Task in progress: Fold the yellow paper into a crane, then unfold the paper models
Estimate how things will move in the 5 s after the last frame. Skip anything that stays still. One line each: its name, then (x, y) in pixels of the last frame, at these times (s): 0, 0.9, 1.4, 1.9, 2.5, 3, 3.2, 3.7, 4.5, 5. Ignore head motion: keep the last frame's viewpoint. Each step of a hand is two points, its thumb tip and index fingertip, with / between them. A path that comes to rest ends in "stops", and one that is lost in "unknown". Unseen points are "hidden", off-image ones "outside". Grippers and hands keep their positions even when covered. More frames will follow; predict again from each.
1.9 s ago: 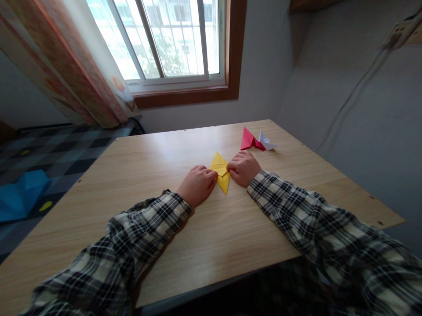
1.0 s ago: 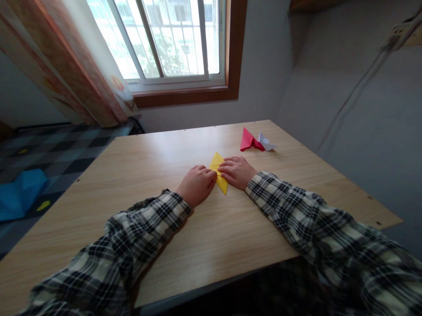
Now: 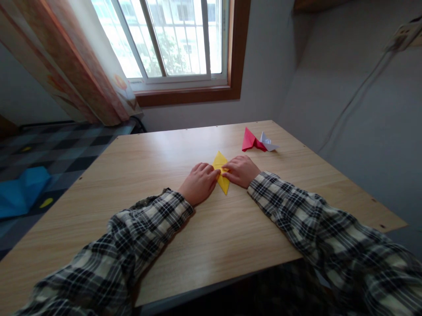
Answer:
left hand: (218, 180)/(221, 175) (218, 179)/(224, 169) (217, 180)/(221, 173) (218, 180)/(222, 175) (218, 180)/(224, 174) (218, 180)/(223, 174) (218, 180)/(223, 174) (213, 178)/(222, 165) (222, 182)/(219, 184) (224, 181)/(216, 184)
right hand: (223, 174)/(223, 169) (229, 169)/(223, 168) (227, 170)/(221, 169) (225, 172)/(221, 167) (223, 168)/(222, 166) (224, 166)/(231, 174) (224, 166)/(231, 174) (225, 166)/(230, 172) (226, 163)/(232, 171) (225, 163)/(229, 170)

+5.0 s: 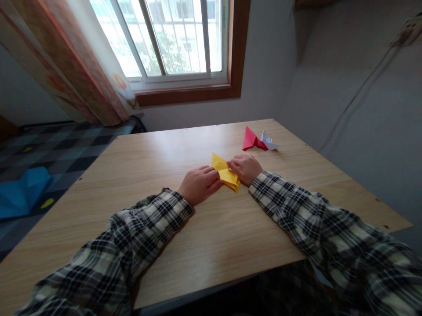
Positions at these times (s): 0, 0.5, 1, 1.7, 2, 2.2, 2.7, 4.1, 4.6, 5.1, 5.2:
left hand: (224, 181)/(217, 184) (222, 180)/(219, 182) (216, 172)/(214, 176) (214, 173)/(214, 169) (213, 173)/(216, 165) (212, 172)/(215, 165) (209, 169)/(214, 161) (204, 162)/(212, 156) (216, 162)/(218, 157) (216, 167)/(216, 160) (214, 167)/(216, 160)
right hand: (226, 162)/(230, 170) (228, 160)/(228, 169) (228, 166)/(225, 170) (227, 169)/(228, 170) (227, 169)/(223, 165) (229, 165)/(225, 160) (230, 163)/(227, 163) (231, 162)/(226, 158) (230, 164)/(224, 160) stops

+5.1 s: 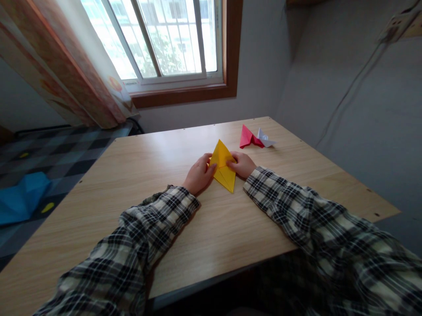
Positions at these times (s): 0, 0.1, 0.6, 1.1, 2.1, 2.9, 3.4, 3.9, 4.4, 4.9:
yellow origami paper: (223, 165) (222, 165) (219, 167) (219, 167) (219, 168) (220, 171) (221, 172) (222, 175) stops
left hand: (215, 165)/(215, 158) (214, 165)/(215, 158) (209, 167)/(213, 157) (208, 167)/(212, 157) (210, 168)/(216, 158) (213, 170)/(216, 164) (216, 169)/(219, 166) (218, 171)/(221, 165) (218, 173)/(226, 167) (218, 174)/(228, 171)
right hand: (227, 162)/(222, 159) (228, 162)/(222, 159) (223, 159)/(220, 160) (228, 165)/(220, 162) (227, 164)/(224, 162) (225, 166)/(223, 166) (222, 168)/(221, 167) (224, 166)/(221, 165) (229, 163)/(226, 162) (228, 162)/(225, 161)

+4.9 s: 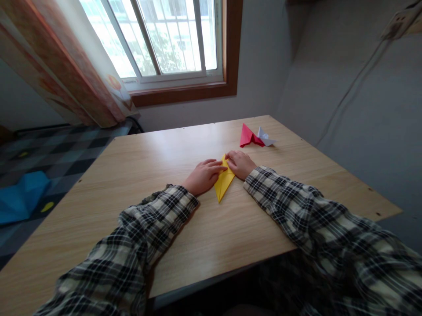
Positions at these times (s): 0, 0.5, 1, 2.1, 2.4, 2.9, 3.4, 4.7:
yellow origami paper: (224, 176) (224, 177) (223, 177) (224, 176) (223, 176) (223, 177) (223, 174) (220, 162)
left hand: (218, 173)/(228, 170) (218, 173)/(228, 171) (217, 173)/(228, 172) (224, 177)/(228, 168) (224, 184)/(227, 169) (224, 195)/(228, 170) (227, 190)/(223, 162) (216, 169)/(216, 166)

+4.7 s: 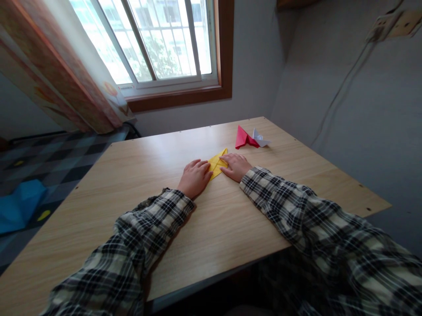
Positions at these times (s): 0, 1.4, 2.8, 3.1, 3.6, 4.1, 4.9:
right hand: (220, 168)/(219, 158) (223, 168)/(222, 168) (228, 165)/(223, 167) (228, 165)/(222, 166) (228, 167)/(223, 170) (229, 163)/(228, 168) (232, 161)/(230, 165)

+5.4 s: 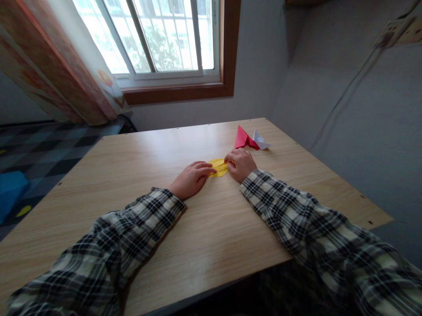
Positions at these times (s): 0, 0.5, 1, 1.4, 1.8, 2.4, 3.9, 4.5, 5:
right hand: (229, 163)/(225, 164) (226, 166)/(220, 164) (221, 163)/(219, 167) (221, 162)/(218, 171) (220, 162)/(219, 173) (218, 167)/(217, 174) (218, 170)/(218, 172) (224, 166)/(222, 167) (225, 166)/(222, 167)

